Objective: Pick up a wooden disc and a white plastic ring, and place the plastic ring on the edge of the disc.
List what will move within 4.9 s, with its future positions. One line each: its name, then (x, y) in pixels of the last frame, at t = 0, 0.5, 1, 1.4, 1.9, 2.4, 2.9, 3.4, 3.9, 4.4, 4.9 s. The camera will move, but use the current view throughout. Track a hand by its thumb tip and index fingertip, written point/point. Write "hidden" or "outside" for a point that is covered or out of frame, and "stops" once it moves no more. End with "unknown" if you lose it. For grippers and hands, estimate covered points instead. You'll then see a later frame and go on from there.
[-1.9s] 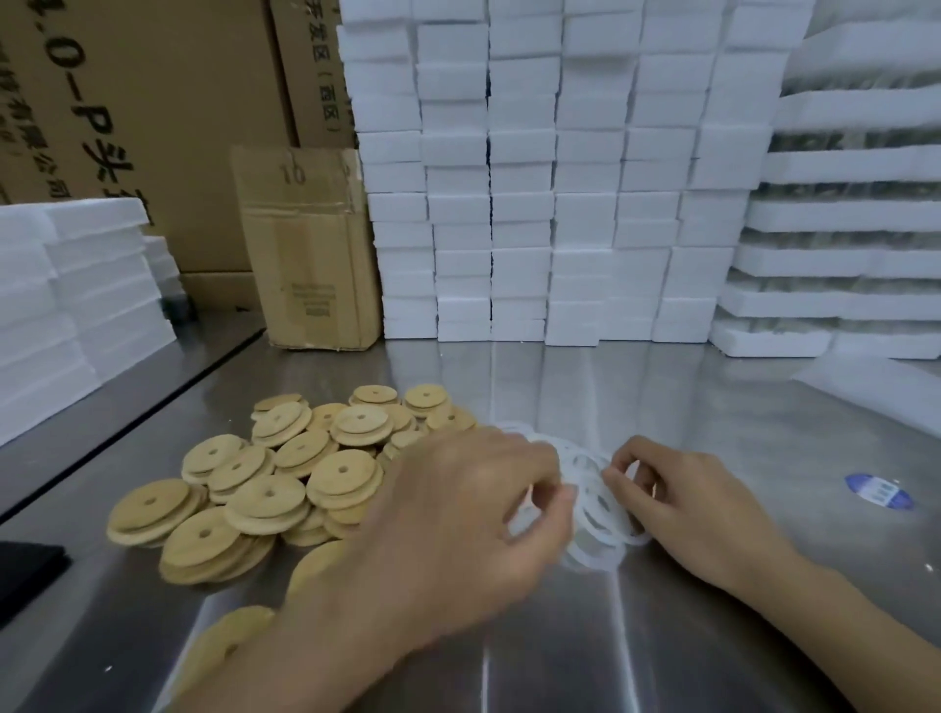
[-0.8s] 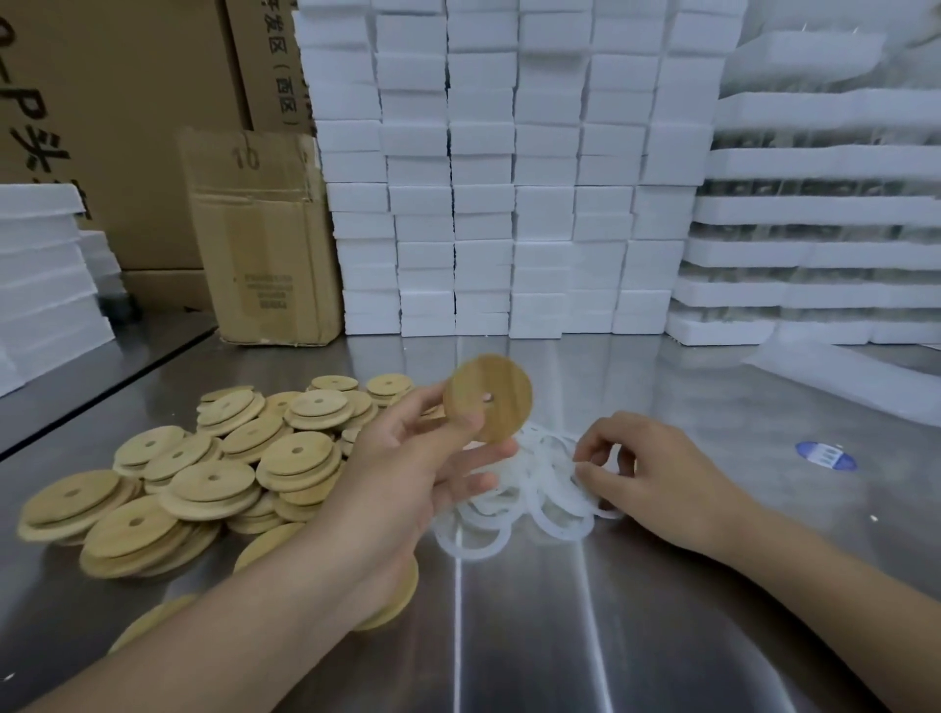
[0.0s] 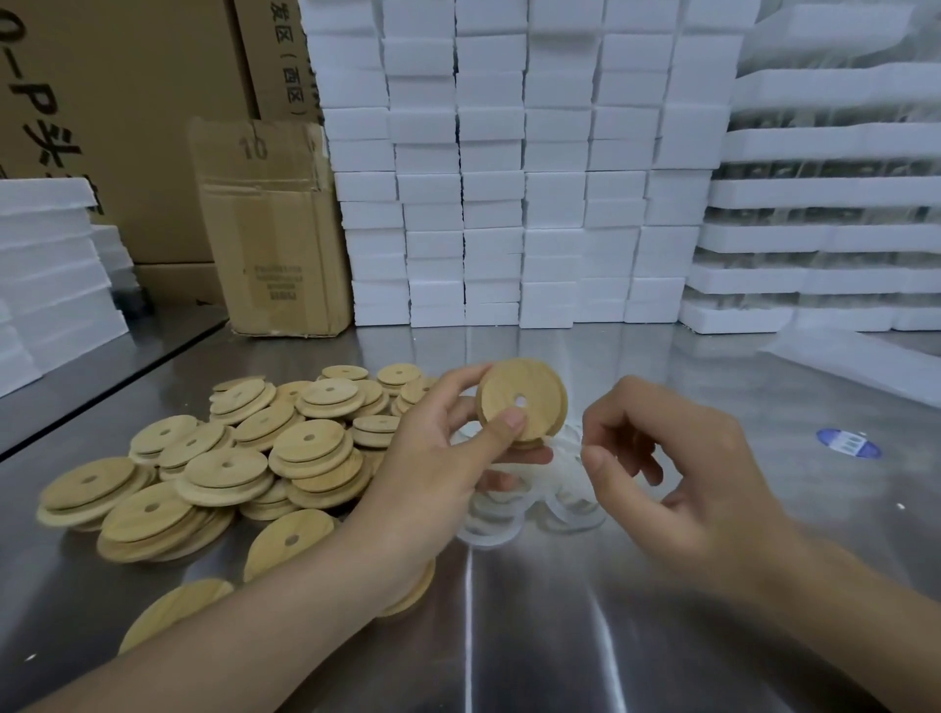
wooden disc with center hole: (520, 401) (541, 433) (551, 450) (549, 453) (541, 447) (528, 433) (512, 423) (526, 435) (546, 411) (554, 411) (575, 417)
white plastic ring: (625, 468) (563, 479) (559, 462) (556, 461) (547, 454) (530, 440) (517, 426) (527, 443) (544, 424) (553, 422) (568, 426)
left hand: (517, 408)/(509, 366) (551, 432)/(547, 392) (543, 443)/(566, 402) (529, 442)/(558, 416) (515, 425)/(540, 411) (498, 410)/(522, 401) (494, 412)/(502, 390) (514, 425)/(528, 401) (501, 416)/(508, 418) (508, 422)/(511, 427) (521, 436)/(523, 440)
right hand: (598, 450)/(601, 458) (574, 431)/(581, 438) (574, 421)/(577, 427) (574, 422)/(577, 437) (575, 418)/(575, 436) (568, 433)/(572, 449) (561, 445)/(559, 467) (546, 461)/(547, 454) (559, 444)/(566, 434) (564, 439)/(561, 427) (581, 424)/(558, 422)

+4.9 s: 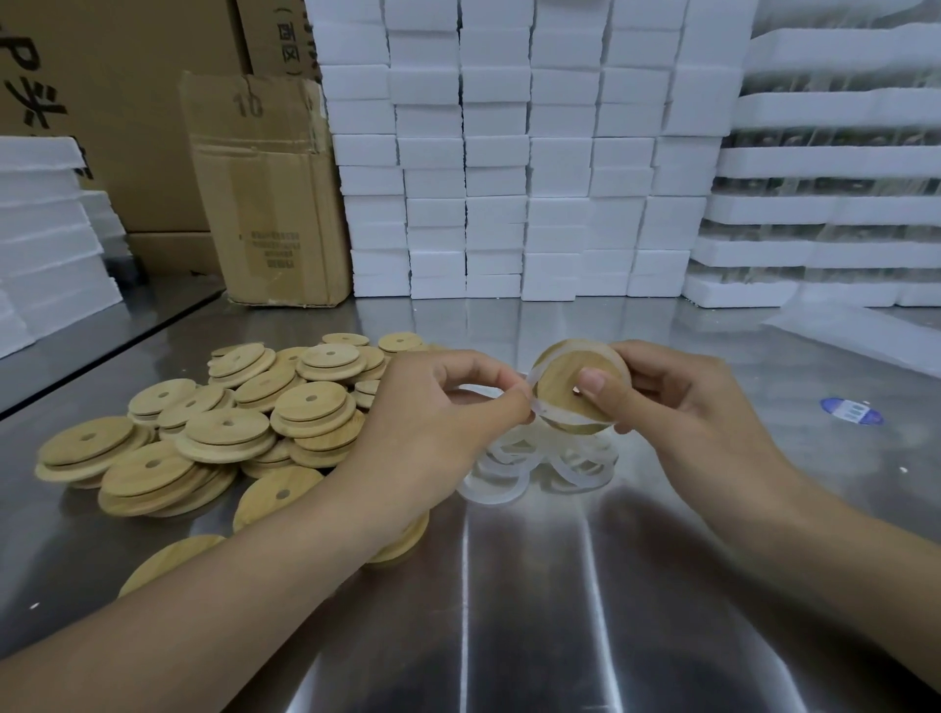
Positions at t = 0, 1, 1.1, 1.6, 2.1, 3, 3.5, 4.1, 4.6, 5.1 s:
wooden disc with center hole: (578, 387) (568, 392) (566, 395) (573, 394) (578, 387) (583, 393) (580, 403) (561, 400) (672, 393) (657, 361)
white plastic ring: (576, 384) (568, 395) (566, 398) (570, 393) (576, 388) (582, 395) (579, 404) (561, 405) (672, 396) (658, 363)
left hand: (529, 393)/(531, 398) (537, 393)/(533, 416) (541, 401)/(532, 427) (529, 426)/(534, 450) (541, 414)/(534, 436) (536, 414)/(540, 427) (531, 394)/(520, 401) (523, 389)/(527, 392) (497, 370)/(522, 381) (501, 372)/(531, 391)
right hand: (590, 381)/(566, 381) (577, 393)/(558, 382) (575, 399)/(558, 384) (592, 376)/(561, 376) (578, 396)/(584, 385) (582, 391)/(557, 384) (576, 405)/(551, 389) (556, 467)/(557, 360) (645, 414)/(676, 388) (626, 415)/(639, 358)

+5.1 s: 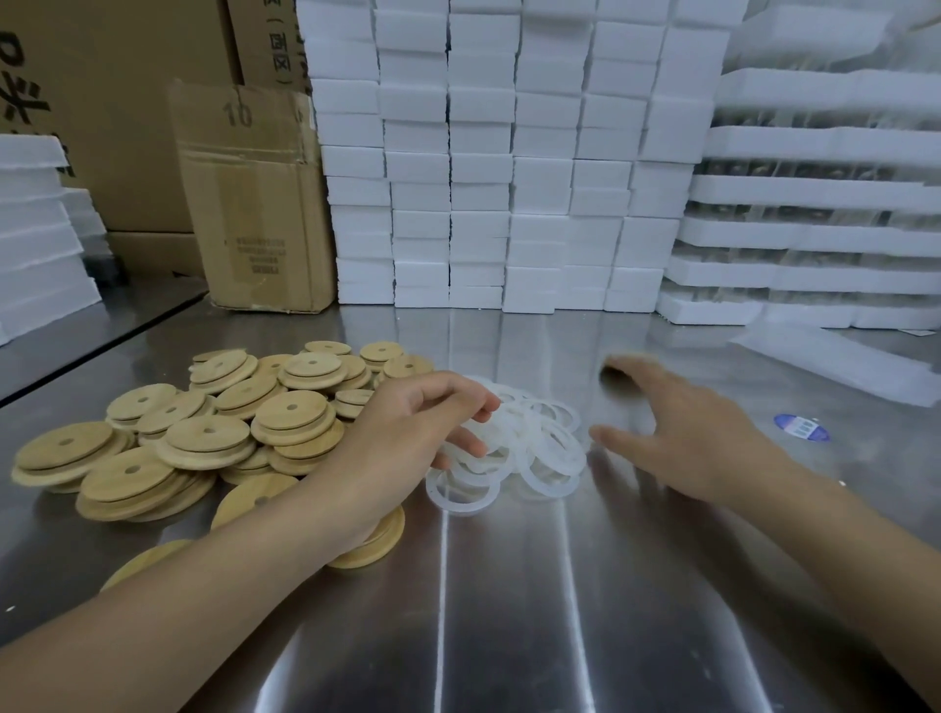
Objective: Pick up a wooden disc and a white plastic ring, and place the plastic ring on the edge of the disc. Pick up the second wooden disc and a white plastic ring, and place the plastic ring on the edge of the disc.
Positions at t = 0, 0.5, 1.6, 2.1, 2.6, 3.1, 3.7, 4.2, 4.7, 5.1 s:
wooden disc with center hole: (620, 379) (644, 327) stops
white plastic ring: (620, 381) (644, 327) stops
wooden disc with center hole: (293, 413) (293, 413) (294, 417) (458, 372) (477, 390) (511, 421) (519, 431) (520, 428) (514, 426) (503, 415)
white plastic ring: hidden hidden hidden (596, 415) (542, 442) (508, 443) (519, 429) (520, 423) (515, 418) (505, 406)
left hand: (474, 386)/(502, 405) (475, 399)/(501, 416) (338, 421)/(335, 392) (466, 334)/(463, 311) (447, 352)/(469, 376) (503, 400)/(525, 405) (508, 422)/(528, 395) (500, 412)/(517, 374) (493, 409)/(511, 375) (480, 395)/(495, 365)
right hand: (593, 428)/(607, 374) (593, 430)/(597, 413) (572, 434)/(576, 437) (589, 402)/(593, 408) (563, 423)/(567, 424) (526, 413)/(539, 423) (540, 401)/(551, 407) (550, 396)/(552, 409) (549, 395)/(547, 414) (541, 402)/(542, 425)

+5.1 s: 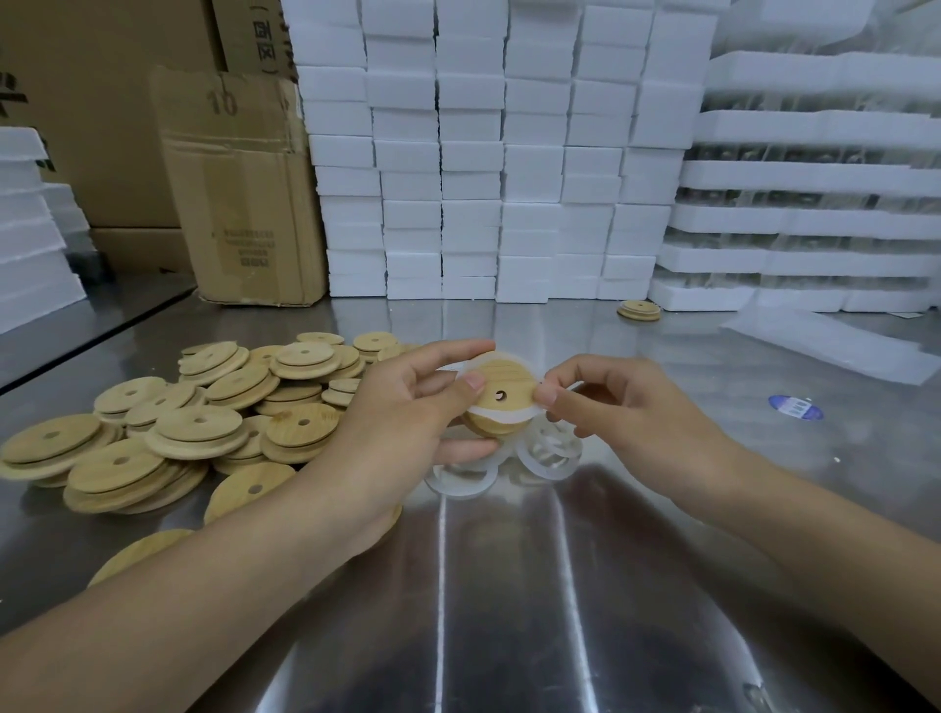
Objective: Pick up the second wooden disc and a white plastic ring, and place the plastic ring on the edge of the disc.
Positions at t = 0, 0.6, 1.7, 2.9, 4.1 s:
wooden disc with center hole: (500, 395) (504, 395) (530, 380) (531, 380) (536, 390)
white plastic ring: (501, 388) (504, 392) (530, 378) (529, 376) (536, 391)
left hand: (476, 378)/(491, 347) (482, 378)/(501, 346) (488, 380)/(483, 386) (487, 392)/(484, 404) (502, 413)/(503, 427)
right hand: (538, 383)/(539, 406) (522, 415)/(524, 396) (539, 391)/(528, 386) (542, 378)/(526, 373) (524, 409)/(523, 385)

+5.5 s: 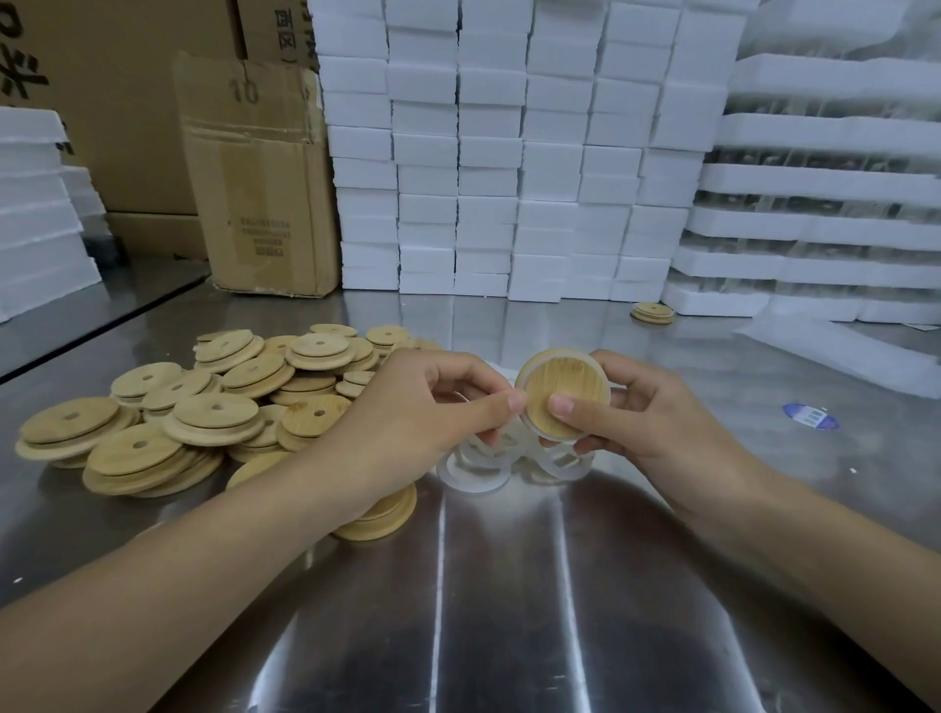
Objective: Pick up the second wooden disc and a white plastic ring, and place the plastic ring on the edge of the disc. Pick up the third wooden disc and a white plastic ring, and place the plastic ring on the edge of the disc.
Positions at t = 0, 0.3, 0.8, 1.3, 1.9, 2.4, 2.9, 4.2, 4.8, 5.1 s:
wooden disc with center hole: (563, 395) (556, 399) (637, 371) (630, 370) (595, 309) stops
white plastic ring: (562, 394) (555, 401) (637, 374) (630, 372) (595, 309) stops
wooden disc with center hole: (359, 382) (359, 382) hidden hidden (377, 381) (400, 363) (560, 496) (533, 427) (541, 426) (542, 439)
white plastic ring: hidden hidden hidden hidden hidden hidden (595, 432) (542, 428) (550, 431) (550, 437)
left hand: (526, 398)/(512, 409) (523, 398)/(517, 400) (471, 374)/(486, 377) (473, 388)/(490, 391) (389, 382)/(391, 353) (413, 337)/(407, 340) (562, 514)/(575, 482) (535, 402)/(533, 368) (534, 437)/(543, 378) (532, 436)/(557, 383)
right hand: (555, 397)/(544, 382) (550, 408)/(549, 357) (614, 395)/(633, 352) (611, 402)/(629, 369) (610, 410)/(612, 392) (600, 402)/(591, 402) (571, 435)/(566, 431) (550, 424)/(528, 425) (557, 399)/(559, 396) (551, 405)/(556, 407)

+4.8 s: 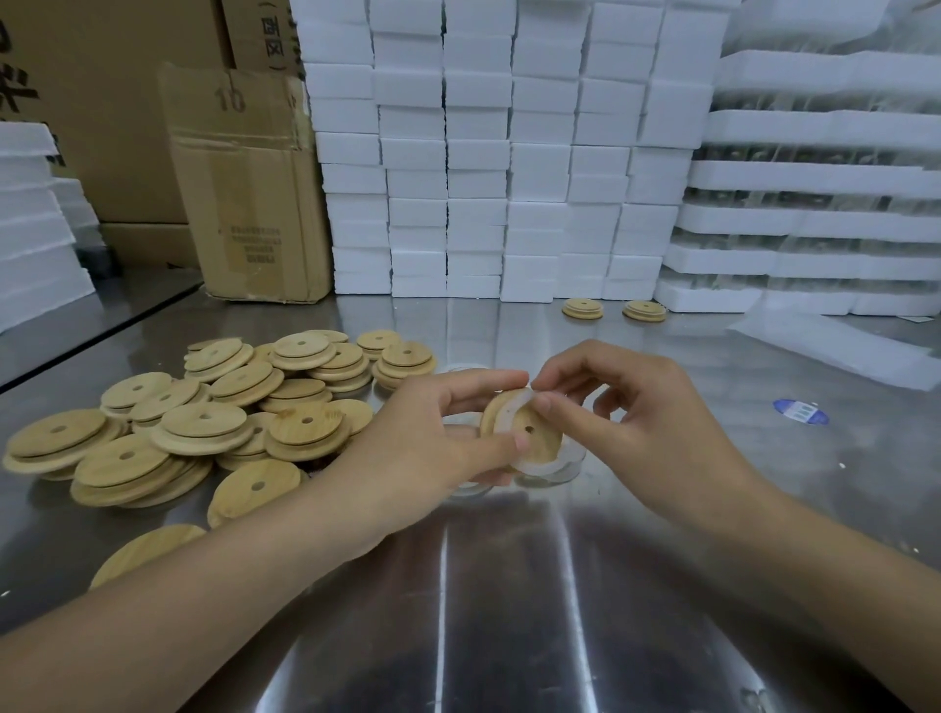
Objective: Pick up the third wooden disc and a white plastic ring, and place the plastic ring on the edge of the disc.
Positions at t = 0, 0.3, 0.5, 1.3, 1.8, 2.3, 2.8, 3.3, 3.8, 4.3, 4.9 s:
wooden disc with center hole: (522, 429) (523, 442) (521, 441) (519, 446) (519, 445) (516, 444) (518, 442) (512, 424) (516, 403) (526, 378) (539, 403)
white plastic ring: (535, 434) (535, 439) (531, 443) (518, 445) (518, 444) (516, 442) (518, 443) (514, 425) (516, 403) (526, 381) (536, 404)
left hand: (519, 440)/(528, 381) (517, 438)/(541, 386) (518, 445)/(537, 393) (508, 433)/(503, 421) (500, 436)/(503, 413) (503, 427)/(515, 409) (500, 430)/(515, 406) (489, 408)/(495, 380) (488, 393)/(491, 368) (494, 379)/(477, 371) (503, 391)/(493, 392)
right hand: (541, 402)/(542, 399) (536, 407)/(540, 410) (531, 412)/(533, 414) (537, 410)/(541, 415) (543, 409)/(542, 416) (551, 420)/(559, 433) (557, 448)/(566, 452) (546, 454)/(563, 462) (546, 433)/(540, 424) (543, 419)/(545, 391) (545, 413)/(524, 394)

